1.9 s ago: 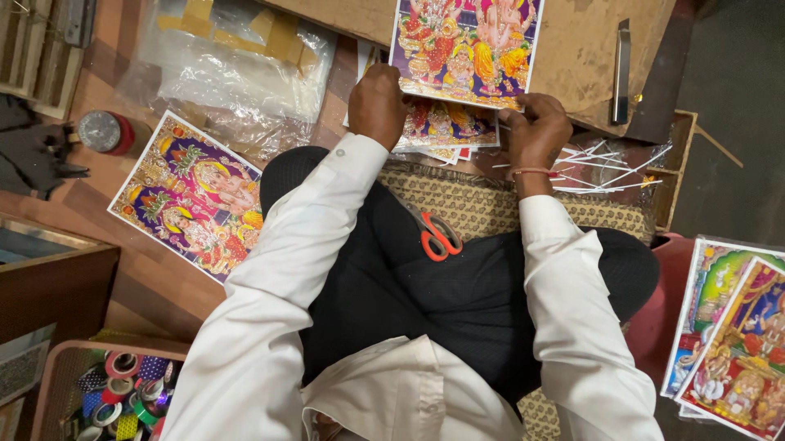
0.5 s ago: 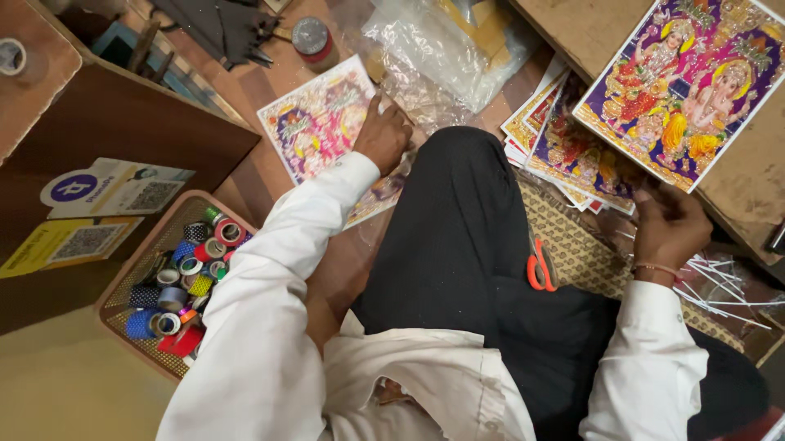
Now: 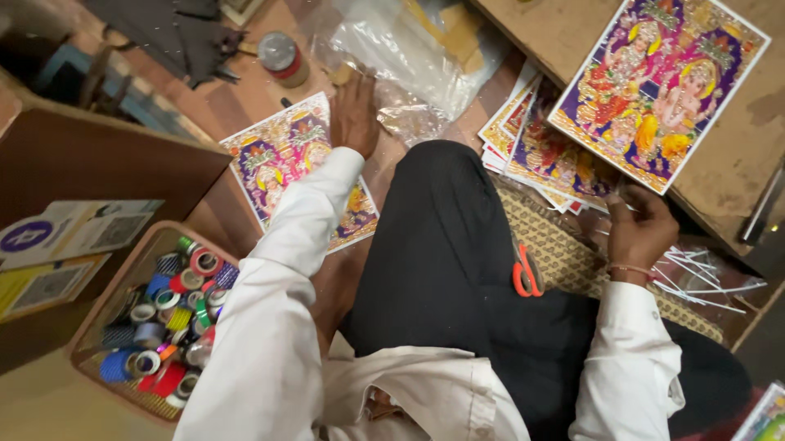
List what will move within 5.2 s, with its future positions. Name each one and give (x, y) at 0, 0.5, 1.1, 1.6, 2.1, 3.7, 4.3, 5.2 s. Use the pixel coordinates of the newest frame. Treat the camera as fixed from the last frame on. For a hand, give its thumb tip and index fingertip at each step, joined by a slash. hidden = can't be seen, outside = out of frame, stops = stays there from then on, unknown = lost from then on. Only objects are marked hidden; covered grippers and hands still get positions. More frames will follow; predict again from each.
purple Lakshmi-Ganesha picture panel: (659, 83) (659, 83) (659, 83) (659, 83) (659, 83) (659, 83) (626, 107) (623, 115)
clear plastic sheet: hidden hidden hidden hidden (395, 67) (675, 104) (629, 110) (625, 117)
left hand: (373, 102)/(376, 70) (430, 27)/outside outside outside (356, 19)/(352, 12) (706, 79)/(731, 63) (559, 122)/(590, 106) (540, 127)/(560, 86)
right hand: (611, 199)/(627, 190) (605, 205)/(622, 195) (594, 200)/(609, 193) (584, 196)/(600, 190) (587, 191)/(603, 184) (723, 196)/(731, 192) (625, 192)/(649, 174) (628, 190)/(655, 175)

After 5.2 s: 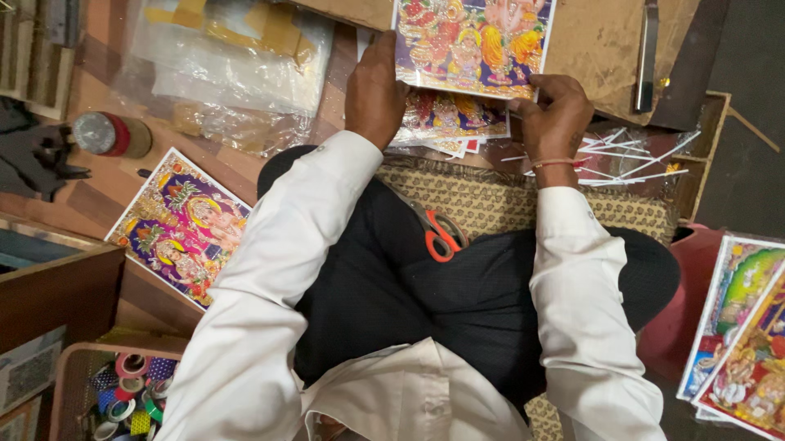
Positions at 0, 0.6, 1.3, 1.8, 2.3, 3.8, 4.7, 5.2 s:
yellow dotted tape roll: hidden hidden hidden hidden hidden hidden (401, 24) (458, 138)
left hand: (400, 83)/(391, 36) (396, 83)/(395, 39) (400, 81)/(399, 60) (403, 82)/(393, 46) (400, 81)/(389, 66) (406, 85)/(396, 67) (388, 50)/(386, 32) (447, 151)/(445, 139)
right hand: (516, 105)/(533, 80) (516, 101)/(534, 81) (515, 103)/(534, 83) (515, 102)/(536, 82) (524, 106)/(534, 96) (523, 104)/(539, 88) (499, 140)/(507, 110) (482, 142)/(480, 134)

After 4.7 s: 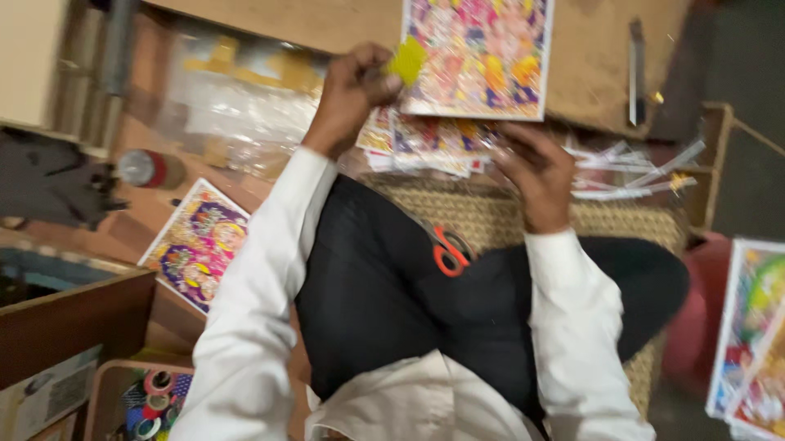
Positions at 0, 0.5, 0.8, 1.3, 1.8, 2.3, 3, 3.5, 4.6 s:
purple Lakshmi-Ganesha picture panel: (476, 44) (476, 44) (476, 44) (476, 44) (476, 44) (476, 44) (476, 44) (476, 44) (468, 79)
yellow dotted tape roll: (406, 60) (462, 157) (456, 155) (383, 134) (385, 124) stops
left hand: (395, 83)/(393, 67) (453, 170)/(450, 159) (464, 172)/(447, 171) (403, 138)/(374, 138) (404, 125)/(386, 113) (405, 120)/(391, 114) (405, 121)/(391, 110) (408, 117)/(396, 108) (405, 110)/(399, 112)
right hand: (501, 157)/(507, 130) (485, 160)/(483, 153) (473, 156)/(477, 157) (535, 134)/(540, 142) (536, 130)/(541, 140) (537, 127)/(539, 138) (541, 124)/(544, 138) (543, 124)/(545, 138) (541, 121)/(547, 116)

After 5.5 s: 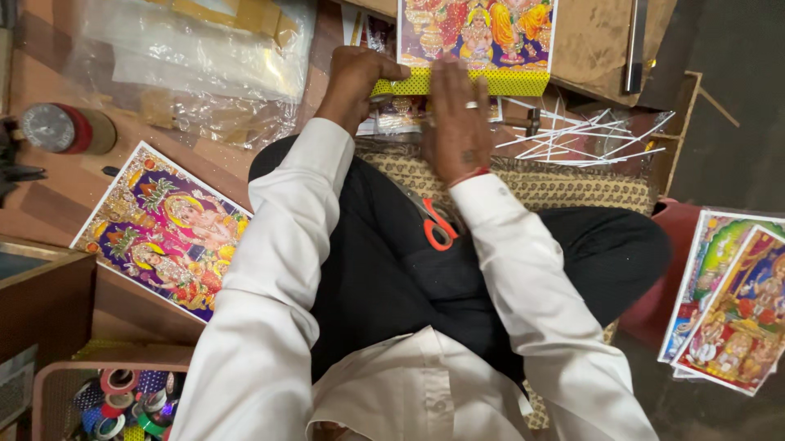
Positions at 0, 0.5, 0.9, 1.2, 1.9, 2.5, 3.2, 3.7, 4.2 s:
purple Lakshmi-Ganesha picture panel: (476, 29) (491, 18) (493, 27) (494, 31) stops
yellow dotted tape roll: (381, 86) (400, 89) (404, 86) (407, 85) hidden hidden hidden hidden hidden
orange-handled scissors: (432, 217) (432, 217) (432, 217) (432, 217) (430, 219) (428, 182) (426, 161) (424, 163) (431, 198)
left hand: (402, 65)/(397, 66) (426, 71)/(417, 69) (406, 76)/(401, 19) (407, 73)/(422, 40) (414, 65)/(428, 30) stops
right hand: (425, 128)/(443, 61) (485, 64)/(553, 41) (476, 63)/(551, 39) (475, 67)/(547, 44) (436, 236)/(429, 199) (436, 192)/(410, 181) (420, 180)/(414, 155) (425, 179)/(414, 160) (435, 235)/(441, 200)

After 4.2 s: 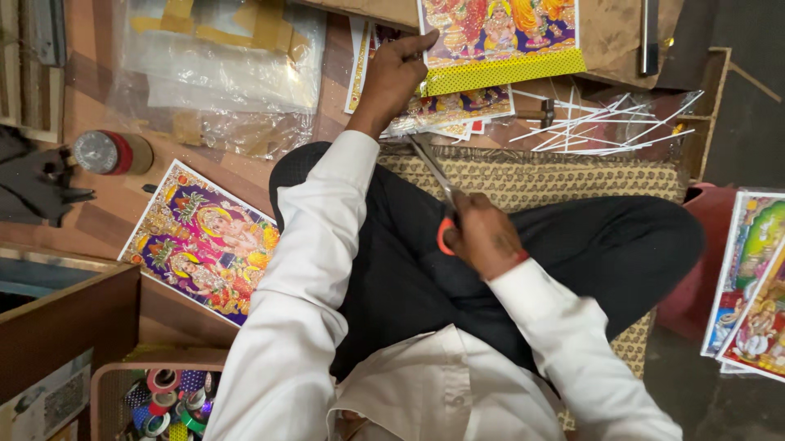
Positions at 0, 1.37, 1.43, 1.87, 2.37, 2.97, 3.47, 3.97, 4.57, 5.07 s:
purple Lakshmi-Ganesha picture panel: (499, 29) outside outside outside outside outside (456, 6) (456, 13) (456, 14) (459, 21)
left hand: (420, 68)/(432, 33) outside outside (431, 57)/(434, 43) (380, 16)/outside outside outside outside (364, 48)/(373, 36) (414, 62)/(400, 31)
right hand: (453, 233)/(457, 197) (458, 55)/outside (458, 56)/outside (553, 34)/(579, 14) (516, 45)/(541, 44) (509, 6)/outside (524, 2)/outside (531, 75)/(523, 63) (529, 80)/(523, 65) (506, 74)/(525, 47)

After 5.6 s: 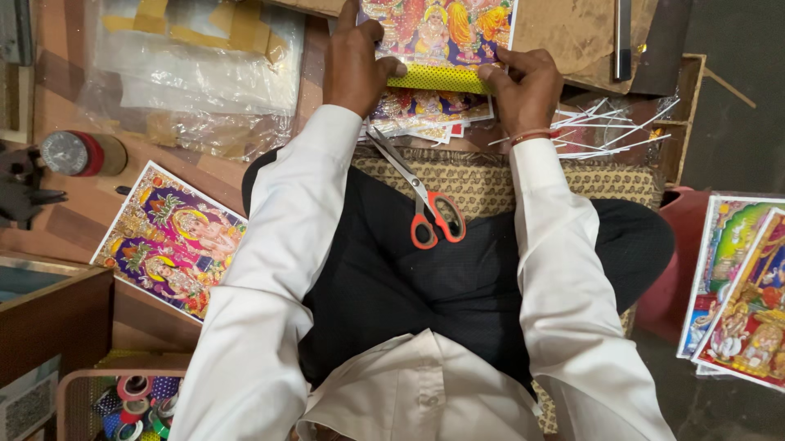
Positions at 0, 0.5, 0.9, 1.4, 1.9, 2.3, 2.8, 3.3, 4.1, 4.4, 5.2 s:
purple Lakshmi-Ganesha picture panel: (438, 29) (440, 33) (441, 37) (441, 32) (437, 17) (437, 14) (437, 24) (441, 27) (438, 22) (439, 22) outside
left hand: (400, 67)/(380, 44) (404, 67)/(382, 44) (400, 64)/(379, 41) (406, 72)/(385, 35) (401, 75)/(387, 36) (401, 74)/(387, 35) (399, 75)/(385, 42) (419, 74)/(393, 34) (387, 74)/(381, 27) (358, 73)/(372, 34) (476, 6)/outside
right hand: (486, 73)/(501, 49) (493, 74)/(499, 69) (487, 81)/(490, 74) (483, 83)/(489, 74) (482, 85)/(488, 75) (482, 84)/(487, 75) (485, 87)/(518, 71) (467, 80)/(503, 44) (487, 81)/(495, 44) (513, 82)/(496, 46) (515, 124)/(510, 117)

